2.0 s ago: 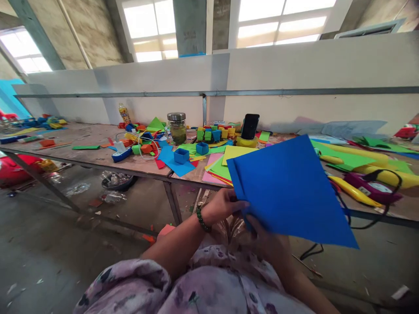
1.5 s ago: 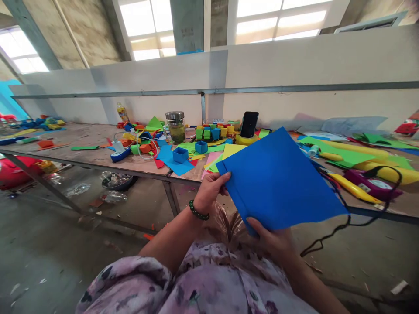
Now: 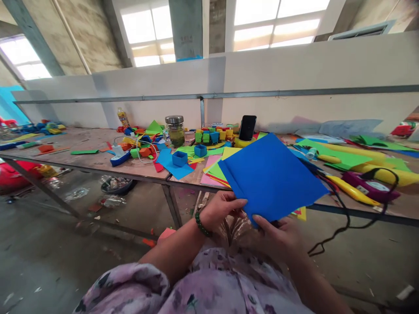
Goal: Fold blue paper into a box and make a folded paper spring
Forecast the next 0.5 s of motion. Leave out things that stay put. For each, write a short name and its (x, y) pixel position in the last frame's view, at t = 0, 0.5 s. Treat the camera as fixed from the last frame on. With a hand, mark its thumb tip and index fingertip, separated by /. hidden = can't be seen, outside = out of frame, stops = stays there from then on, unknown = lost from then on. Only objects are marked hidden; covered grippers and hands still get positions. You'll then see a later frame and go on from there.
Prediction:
left hand: (249, 201)/(244, 207) (220, 169)/(214, 176)
right hand: (253, 217)/(260, 233) (256, 228)/(271, 253)

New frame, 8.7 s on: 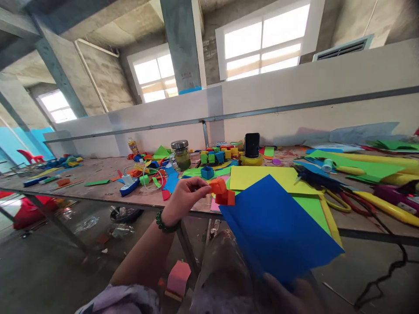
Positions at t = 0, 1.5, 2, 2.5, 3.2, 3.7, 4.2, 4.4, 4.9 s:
blue paper sheet: (280, 229) (285, 233) (285, 232) (286, 231) (287, 228) (282, 203) (278, 199) (283, 200) (279, 196)
orange folded paper box with spring: (222, 192) (261, 188) (260, 188) (262, 194) (165, 147) hidden hidden hidden hidden
left hand: (212, 186)/(208, 190) (246, 179)/(247, 179) (244, 178)/(246, 178) (247, 183)/(245, 185) (160, 149)/(162, 146) (248, 211)/(245, 220) (256, 218)/(252, 231) (240, 206)/(234, 218) (268, 233)/(262, 244)
right hand: (264, 273)/(274, 298) (276, 280)/(286, 298) (276, 280)/(289, 302) (275, 279)/(281, 296) (274, 282)/(288, 308) (279, 250)/(287, 262) (277, 247)/(285, 259) (281, 254)/(288, 267) (275, 249)/(281, 266)

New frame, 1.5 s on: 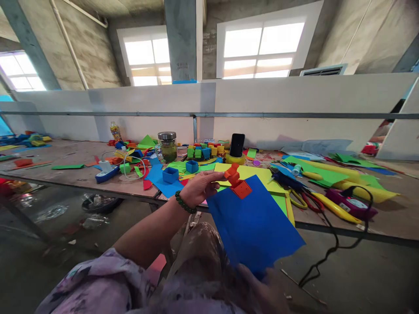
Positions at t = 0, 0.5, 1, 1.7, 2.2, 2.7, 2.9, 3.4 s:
blue paper sheet: (254, 223) (253, 223) (254, 222) (256, 219) (254, 197) (251, 193) (255, 194) (252, 191)
orange folded paper box with spring: (238, 182) (237, 183) (238, 188) (151, 135) hidden hidden hidden hidden
left hand: (226, 173)/(227, 174) (225, 172)/(226, 173) (226, 176)/(225, 179) (145, 137)/(148, 134) (224, 203)/(221, 210) (230, 209)/(226, 221) (218, 197)/(211, 209) (239, 222)/(232, 232)
right hand: (241, 262)/(247, 277) (241, 262)/(249, 280) (240, 261)/(243, 275) (238, 264)/(247, 285) (246, 237)/(251, 247) (244, 233)/(250, 244) (247, 240)/(251, 251) (243, 236)/(246, 250)

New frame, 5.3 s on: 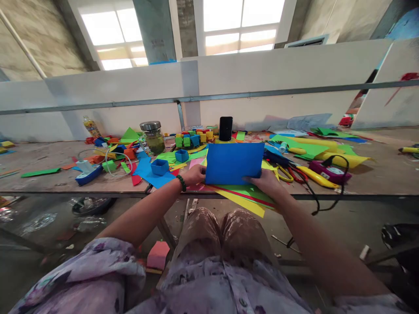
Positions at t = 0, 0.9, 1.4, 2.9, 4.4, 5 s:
blue paper sheet: (234, 163) (230, 167) (229, 171) hidden hidden (234, 181)
yellow utility knife: (317, 177) (317, 177) (317, 177) (313, 218) (298, 217) (290, 215)
left hand: (215, 176)/(213, 176) (214, 182)/(210, 177) (219, 184)/(206, 159) unknown
right hand: (244, 178)/(245, 172) (244, 177)/(252, 168) (244, 178)/(252, 171) (314, 214)/(303, 213) (300, 215)/(289, 211) (296, 214)/(285, 210)

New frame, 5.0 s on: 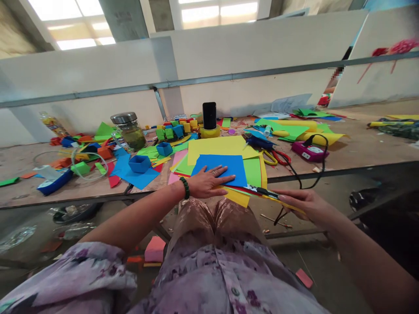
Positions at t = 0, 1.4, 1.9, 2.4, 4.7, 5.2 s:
blue paper sheet: (219, 170) (218, 170) (219, 170) (221, 168) hidden (230, 162)
yellow utility knife: (275, 197) (276, 197) (274, 198) hidden (275, 192) (288, 188)
left hand: (228, 194)/(235, 178) (228, 187)/(234, 176) (227, 187)/(234, 176) (235, 184)/(237, 172) unknown

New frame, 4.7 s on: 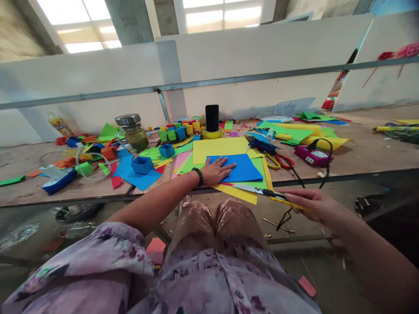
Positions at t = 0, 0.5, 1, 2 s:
yellow utility knife: (278, 197) (292, 193) (306, 189) hidden

